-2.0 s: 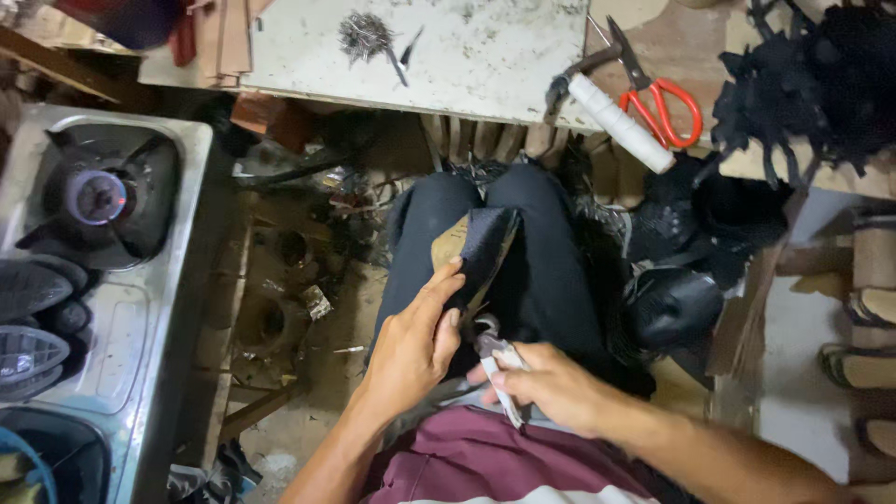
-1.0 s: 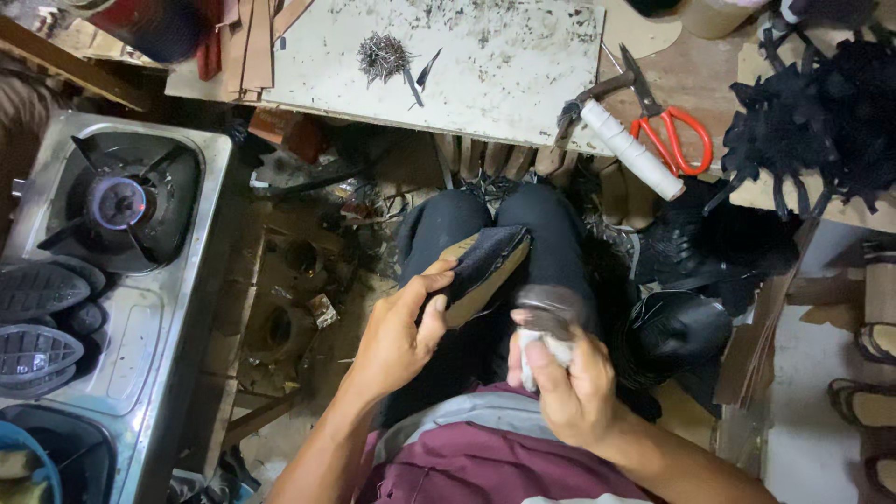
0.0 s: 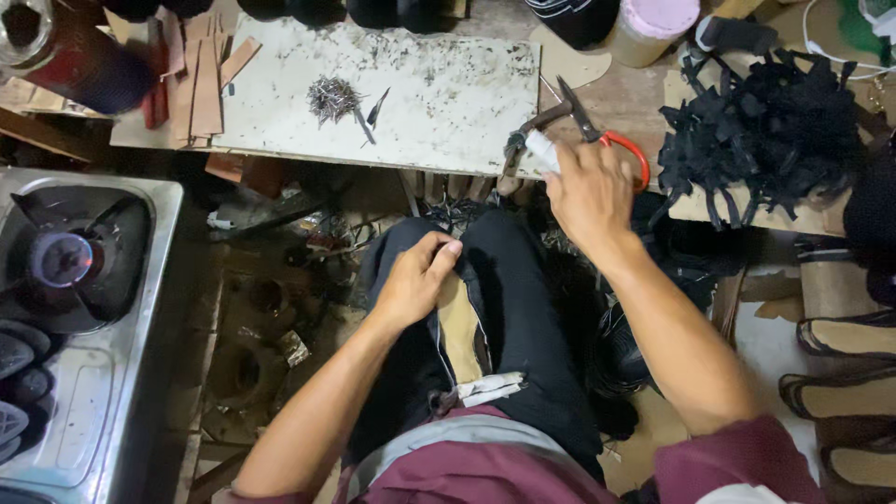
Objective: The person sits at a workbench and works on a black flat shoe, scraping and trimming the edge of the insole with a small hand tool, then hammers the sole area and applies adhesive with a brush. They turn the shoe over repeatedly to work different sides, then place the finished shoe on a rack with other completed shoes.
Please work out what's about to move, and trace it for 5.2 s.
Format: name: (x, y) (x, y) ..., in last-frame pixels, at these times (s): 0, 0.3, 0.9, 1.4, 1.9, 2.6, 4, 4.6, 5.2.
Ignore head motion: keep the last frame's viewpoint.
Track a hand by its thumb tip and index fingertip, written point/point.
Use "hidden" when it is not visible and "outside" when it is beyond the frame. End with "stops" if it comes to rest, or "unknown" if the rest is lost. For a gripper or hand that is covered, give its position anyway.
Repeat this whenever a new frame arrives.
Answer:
black flat shoe on a last: (459, 325) (462, 308) (465, 314) (465, 309) (466, 313) (466, 315) (451, 326) (435, 257) (472, 301)
hammer with white-wrapped handle: (549, 151) (614, 168) (523, 308) (518, 276) (583, 246) (571, 261) (575, 156) stops
left hand: (458, 244)/(458, 249) (472, 231)/(480, 242) (477, 235)/(484, 244) (455, 212)/(492, 246) (454, 217)/(493, 248) (450, 216)/(493, 249) (431, 258)/(455, 258) (374, 187)/(414, 185) (406, 207)/(441, 191)
right hand: (549, 182)/(559, 152) (595, 196)/(619, 181) (503, 328)/(511, 317) (512, 305)/(519, 281) (544, 262)/(544, 235) (534, 278)/(534, 258) (520, 430)/(501, 409) (541, 394)/(536, 363) (485, 409)/(519, 321)

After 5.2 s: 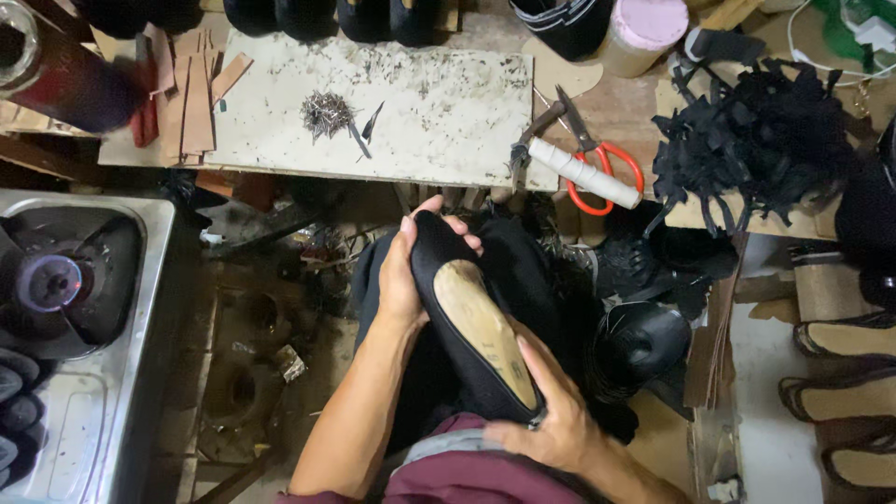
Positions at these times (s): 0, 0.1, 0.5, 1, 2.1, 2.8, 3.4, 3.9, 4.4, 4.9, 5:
black flat shoe on a last: (473, 316) (471, 322) (487, 371) (476, 366) (474, 360) (474, 353) (500, 341) (477, 362) (482, 377) (488, 375) (494, 378)
metal pincers with white-wrapped handles: (481, 409) (481, 409) (481, 409) (481, 409) (481, 409) (545, 382) (561, 363) (541, 382) (566, 381) (572, 389) (577, 391)
left hand: (405, 223)/(439, 205) (407, 233)/(440, 223) (472, 391)/(473, 294) (481, 384)/(464, 289) (473, 344)/(464, 283) (477, 335)/(466, 275) (504, 355)/(492, 285) (483, 347)/(474, 291) (484, 305)/(499, 324) (482, 340)/(489, 318) (476, 376)/(485, 330)
right hand: (489, 426)/(522, 336) (488, 423)/(538, 350) (487, 385)/(491, 289) (487, 374)/(474, 299) (483, 342)/(480, 295) (552, 411)/(536, 386) (545, 372)/(547, 383) (543, 390)/(523, 382) (555, 391)/(529, 370) (565, 396)/(550, 369) (576, 398)/(560, 370)

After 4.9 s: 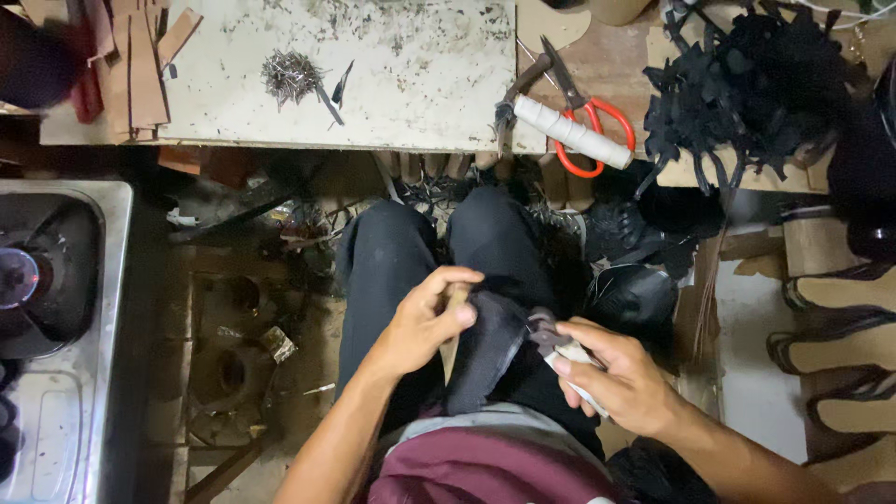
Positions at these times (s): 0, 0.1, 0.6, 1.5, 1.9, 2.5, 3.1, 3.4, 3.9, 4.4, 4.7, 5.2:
black flat shoe on a last: (480, 347) (486, 349) (378, 289) (287, 248) (441, 240) (449, 236) (450, 234) (452, 237) (446, 236) (443, 250) stops
metal pincers with white-wrapped handles: (566, 356) (570, 358) (541, 337) (498, 335) (497, 314) (474, 274) (473, 272) (485, 282) (526, 267) (452, 320) (449, 330) (433, 306)
left hand: (472, 312)/(479, 289) (468, 348)/(476, 301) (386, 380)/(364, 297) (292, 336)/(245, 252) (424, 274)/(415, 220) (434, 268)/(433, 235) (446, 258)/(441, 223) (460, 247)/(457, 207) (453, 248)/(453, 197) (394, 281)/(399, 248) (406, 311)/(409, 272) (394, 300)/(399, 268)
right hand: (558, 364)/(542, 337) (570, 365)/(553, 338) (549, 342)/(534, 311) (505, 346)/(495, 314) (494, 331)/(485, 310) (478, 289)/(475, 262) (484, 291)/(490, 282) (492, 298)/(496, 285) (508, 260)/(514, 252) (458, 329)/(444, 319) (454, 334)/(444, 322) (452, 325)/(448, 304)

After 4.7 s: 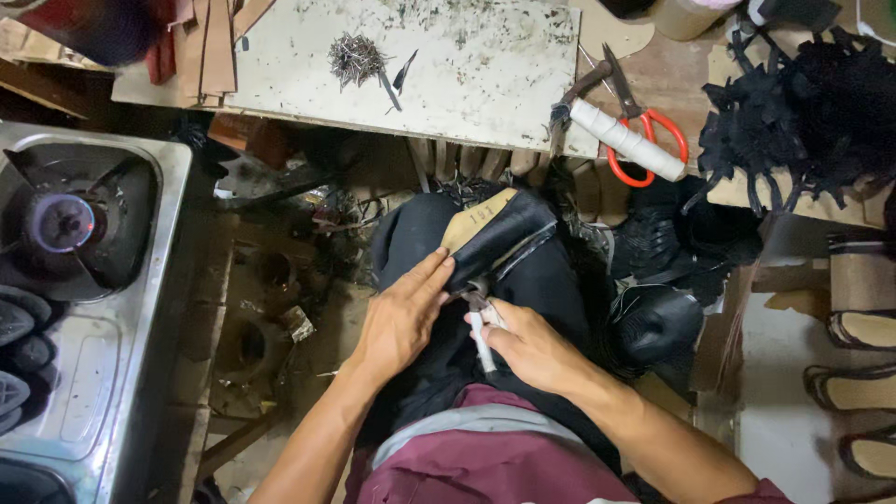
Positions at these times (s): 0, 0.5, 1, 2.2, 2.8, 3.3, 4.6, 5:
black flat shoe on a last: (483, 242) (479, 246) (483, 244) (480, 253) (515, 230) (478, 239) (499, 228) (502, 226)
metal pincers with white-wrapped handles: (483, 322) (470, 298) (479, 295) (484, 339) (495, 332) (501, 296) (528, 275) (545, 270)
left hand: (441, 299)/(449, 260) (431, 286)/(439, 256) (454, 275)/(459, 243) (440, 304)/(443, 240) (531, 223)/(536, 159) (443, 285)/(443, 242) (478, 263)/(482, 216) (501, 239)/(498, 197)
right hand: (484, 329)/(474, 317) (483, 319)/(481, 299) (492, 316)/(498, 309) (475, 327)/(485, 321) (494, 346)/(494, 341) (506, 312)/(503, 296) (528, 288)/(532, 282) (551, 286)/(552, 282)

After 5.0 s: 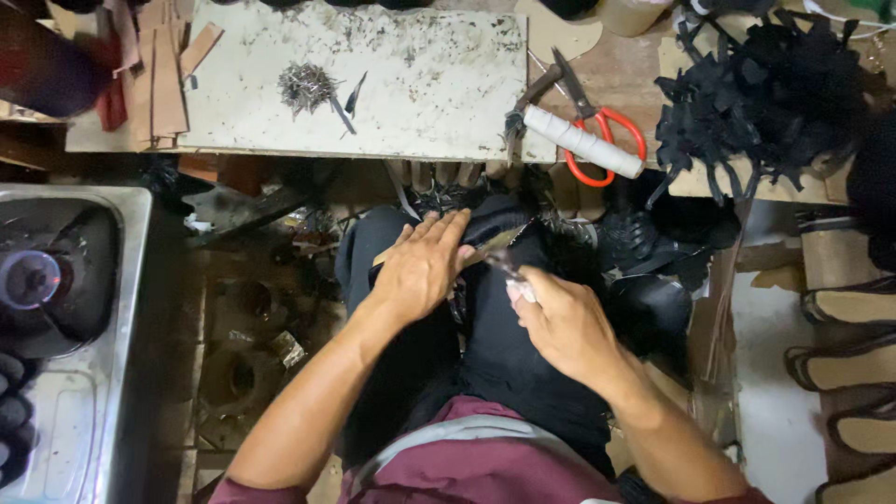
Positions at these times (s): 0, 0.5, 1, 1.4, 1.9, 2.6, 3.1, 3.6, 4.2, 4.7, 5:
black flat shoe on a last: (469, 238) (471, 231) (445, 238) (452, 238) (450, 236) (462, 319) (485, 327) (489, 330) (487, 329) (464, 328) (464, 327)
metal pincers with white-wrapped handles: (514, 280) (502, 258) (497, 244) (443, 280) (503, 267) (512, 342) (522, 336) (526, 302) (521, 294) (507, 301) (483, 204)
left hand: (469, 251)/(462, 210) (462, 252)/(458, 203) (383, 275)/(382, 243) (388, 277)/(391, 245) (387, 271)/(389, 241) (444, 303)/(462, 247) (464, 257)/(485, 255) (480, 254)/(496, 256) (472, 250)/(487, 256) (428, 250)/(454, 256) (425, 251)/(452, 254)
right hand: (520, 296)/(522, 291) (504, 269)/(512, 269) (491, 254)/(507, 261) (448, 292)/(462, 290) (485, 267)/(486, 258) (514, 355)/(510, 363) (525, 344)/(513, 342) (562, 326)/(548, 298) (561, 315)/(538, 272) (512, 316)/(507, 291) (493, 212)/(499, 209)

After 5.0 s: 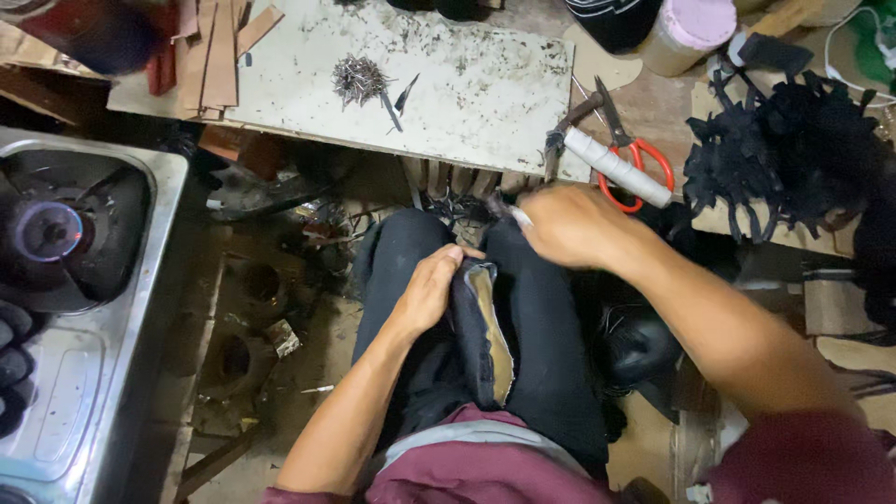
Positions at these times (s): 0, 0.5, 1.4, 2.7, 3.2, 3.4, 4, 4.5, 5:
black flat shoe on a last: (482, 332) (477, 331) (504, 348) (495, 344) (512, 337) (507, 341) stops
metal pincers with white-wrapped handles: (515, 214) (502, 209) (544, 334) (521, 329) (546, 302) (538, 305) (554, 314) (543, 318) (541, 323)
left hand: (453, 253)/(477, 260) (450, 251)/(474, 264) (489, 271)/(505, 287) (476, 263)/(497, 274) (525, 314)/(522, 252) (515, 313)/(518, 256) (527, 311)/(526, 260) (519, 302)/(523, 264) (516, 299)/(523, 270)
right hand: (525, 224)/(530, 221) (510, 227)/(511, 230) (549, 348)/(558, 354) (527, 339)/(526, 345) (580, 335)/(556, 289) (562, 337)/(544, 289) (572, 343)/(553, 306) (545, 337)/(540, 298) (542, 338)/(541, 293)

